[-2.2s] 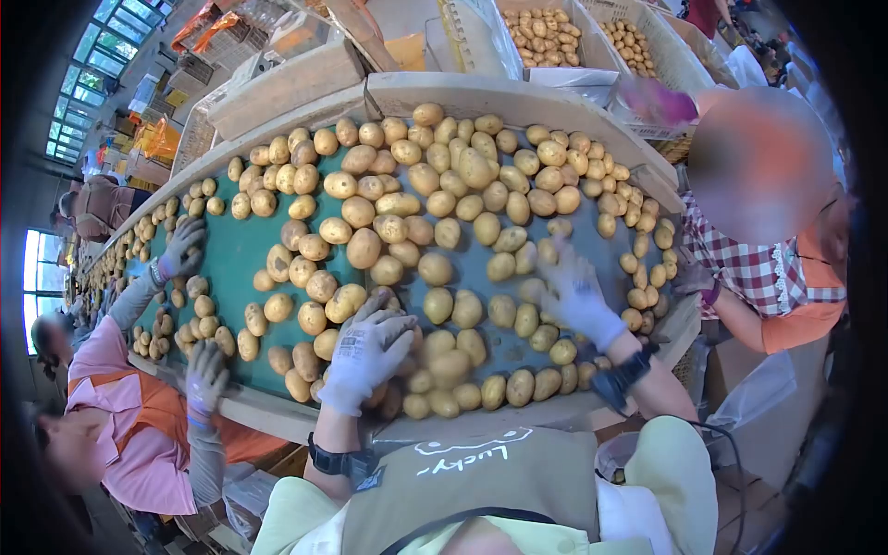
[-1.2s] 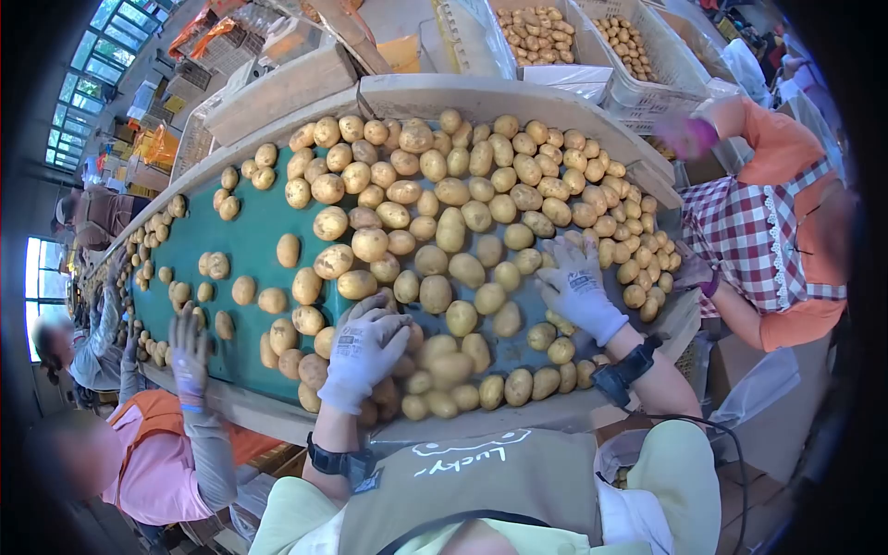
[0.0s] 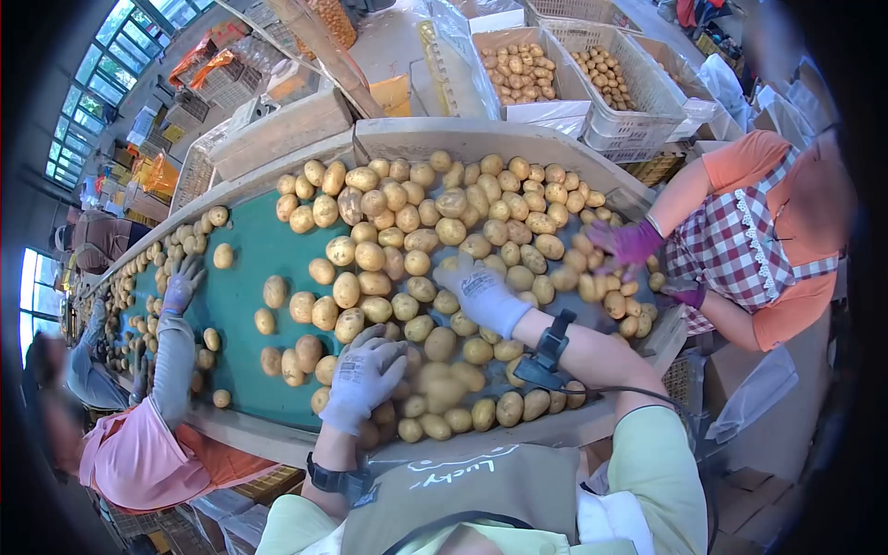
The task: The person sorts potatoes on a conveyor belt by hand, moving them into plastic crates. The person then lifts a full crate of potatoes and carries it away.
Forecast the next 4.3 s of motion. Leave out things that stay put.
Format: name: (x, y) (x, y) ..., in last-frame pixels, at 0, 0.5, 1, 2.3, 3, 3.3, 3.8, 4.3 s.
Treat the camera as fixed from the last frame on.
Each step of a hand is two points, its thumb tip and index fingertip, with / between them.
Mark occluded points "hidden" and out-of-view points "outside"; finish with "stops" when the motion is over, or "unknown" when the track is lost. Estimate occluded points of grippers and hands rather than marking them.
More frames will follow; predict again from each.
oval yellow potato: hidden hidden hidden hidden hidden (469, 214) (501, 212) (391, 13)
right hand: (461, 291)/(444, 281) (455, 305)/(448, 295) (496, 195)/(486, 167) (460, 303)/(448, 276) (445, 219)/(438, 207) (476, 226)/(470, 204) (516, 213)/(491, 187) (428, 84)/(438, 27)

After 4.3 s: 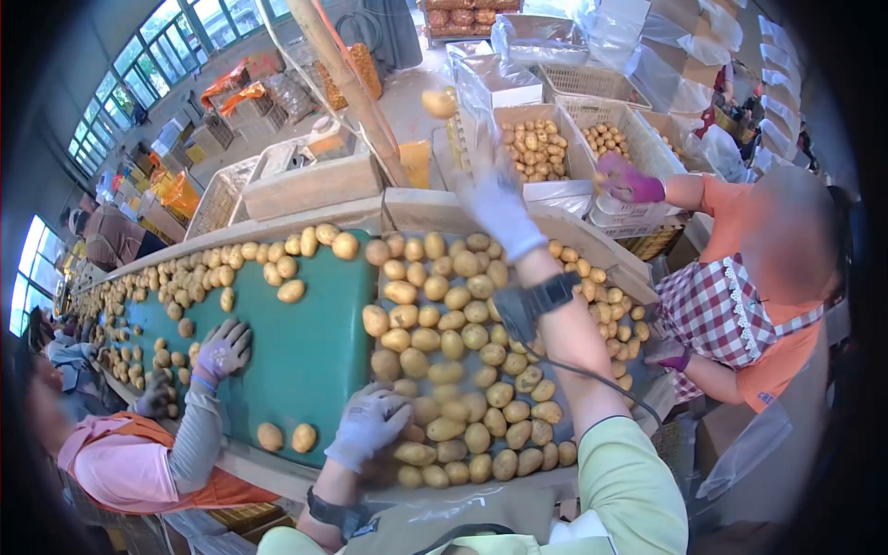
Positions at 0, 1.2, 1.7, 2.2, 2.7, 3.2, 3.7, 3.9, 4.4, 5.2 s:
left hand: (408, 410)/(410, 405) (410, 401)/(410, 399) (445, 452)/(455, 432) (447, 295)/(440, 252) (448, 454)/(459, 437) (410, 452)/(413, 446) (431, 426)/(438, 409) (412, 424)/(420, 408) (401, 413)/(406, 402) (396, 408)/(400, 399)
right hand: (461, 170)/(476, 122) (513, 362)/(511, 342) (539, 457)/(530, 432) (574, 455)/(576, 441) (529, 467)/(523, 459) (542, 401)/(545, 371) (488, 370)/(490, 339) (492, 432)/(476, 405) (508, 404)/(505, 371) (486, 363)/(492, 319)

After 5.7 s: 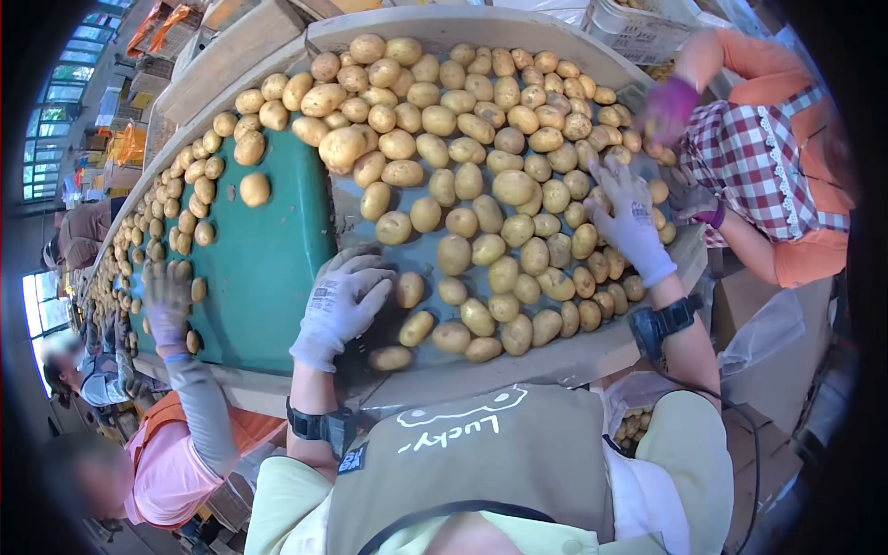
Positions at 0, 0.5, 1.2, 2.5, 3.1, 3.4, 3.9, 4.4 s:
left hand: (387, 285)/(389, 275) (392, 288)/(394, 278) (385, 290)/(389, 278) (373, 288)/(376, 276) (355, 272)/(358, 265) (358, 280)/(361, 271) (348, 284)/(353, 275) (352, 283)/(356, 270)
right hand: (587, 204)/(590, 160) (508, 300)/(488, 285) (494, 184)/(486, 140) (482, 253)/(461, 211) (469, 278)/(443, 244) (509, 202)/(507, 182) (410, 191)/(401, 178) (475, 272)/(450, 236)

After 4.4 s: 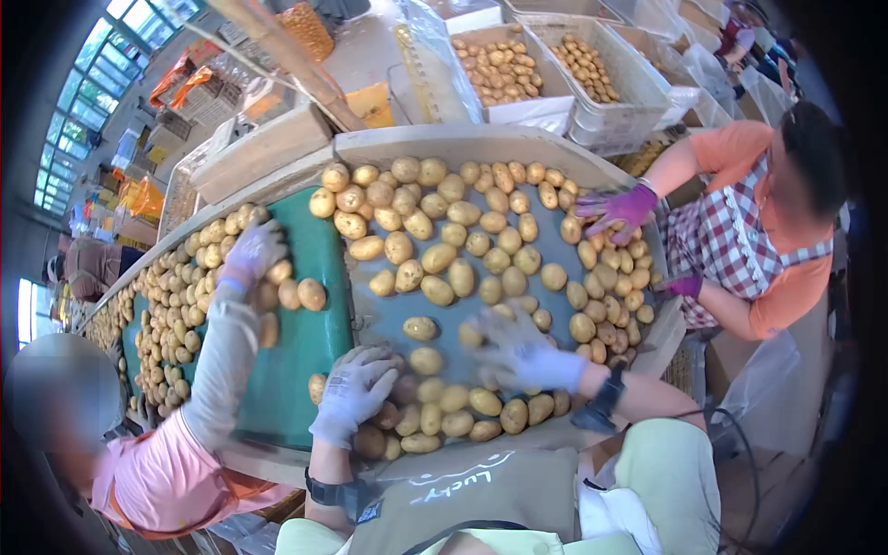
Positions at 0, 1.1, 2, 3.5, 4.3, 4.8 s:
plastic-lined cardboard box of potatoes: hidden hidden hidden (649, 289) (608, 438) (617, 446)
left hand: (394, 376)/(396, 366) (391, 391)/(390, 382) (443, 432)/(439, 416) (610, 360)/(610, 353) (589, 464)/(578, 460) (597, 440)/(597, 431)
right hand: (493, 366)/(473, 338) (589, 409)/(590, 399) (612, 431)/(612, 424) (660, 333)/(658, 332) (589, 506)/(585, 509) (622, 489)/(616, 493)

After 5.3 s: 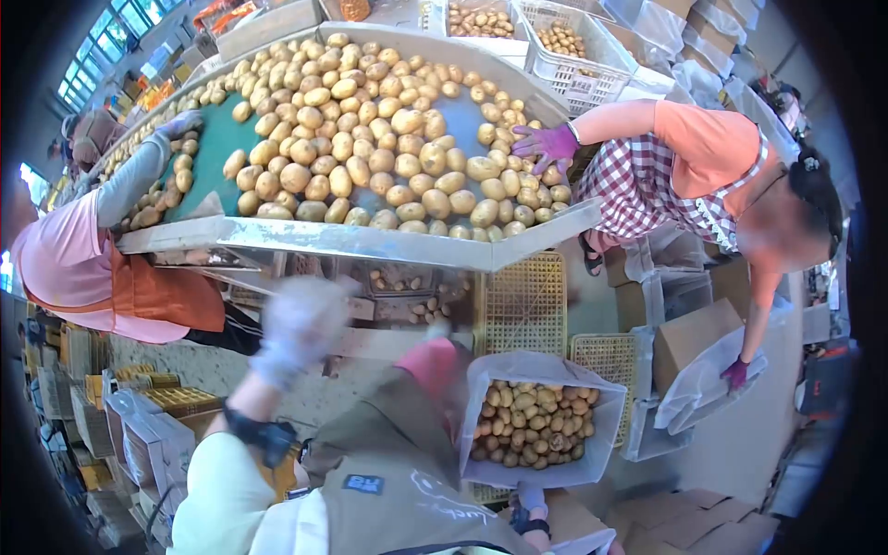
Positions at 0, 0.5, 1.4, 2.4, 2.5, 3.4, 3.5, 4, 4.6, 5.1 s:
plastic-lined cardboard box of potatoes: (538, 420) (528, 437) stops
blemished yellow potato: hidden hidden hidden (375, 104) (383, 107) (341, 120) (340, 115) (343, 131) hidden hidden
left hand: (345, 312)/(354, 289) (238, 223)/(238, 205) (228, 214)/(235, 203) (360, 110)/(365, 76) (361, 114)/(367, 82) (325, 116)/(339, 119) (324, 111)/(339, 117) (332, 133)/(336, 133) (332, 120)/(339, 119) (317, 141)/(322, 132)
right hand: (521, 480)/(515, 487) (527, 218)/(534, 217) (500, 203)/(511, 190) (383, 109)/(395, 102) (384, 115)/(402, 103) (316, 129)/(347, 100) (315, 120)/(344, 96) (333, 124)/(332, 116) (359, 132)/(360, 116) (437, 140)/(442, 128)

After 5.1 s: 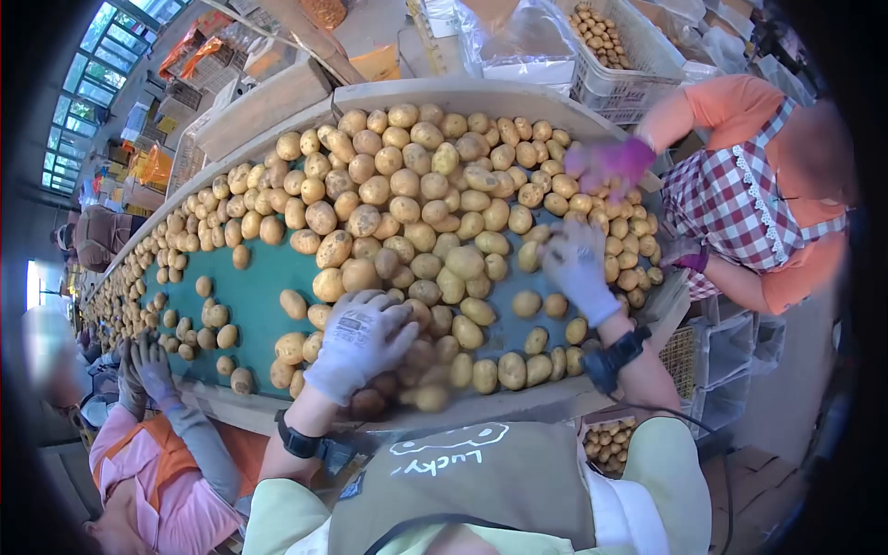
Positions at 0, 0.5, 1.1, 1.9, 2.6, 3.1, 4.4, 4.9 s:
left hand: (418, 330)/(415, 307) (400, 292)/(395, 275) (409, 304)/(400, 287) (397, 310)/(394, 290) (423, 288)/(434, 260) (387, 308)/(403, 269) (380, 323)/(391, 284) (408, 305)/(413, 287)
right hand: (534, 257)/(535, 237) (459, 162)/(443, 144) (549, 304)/(555, 264) (563, 276)/(564, 260) (507, 300)/(499, 275) (544, 284)/(551, 243) (475, 265)/(473, 221) (512, 276)/(514, 237)

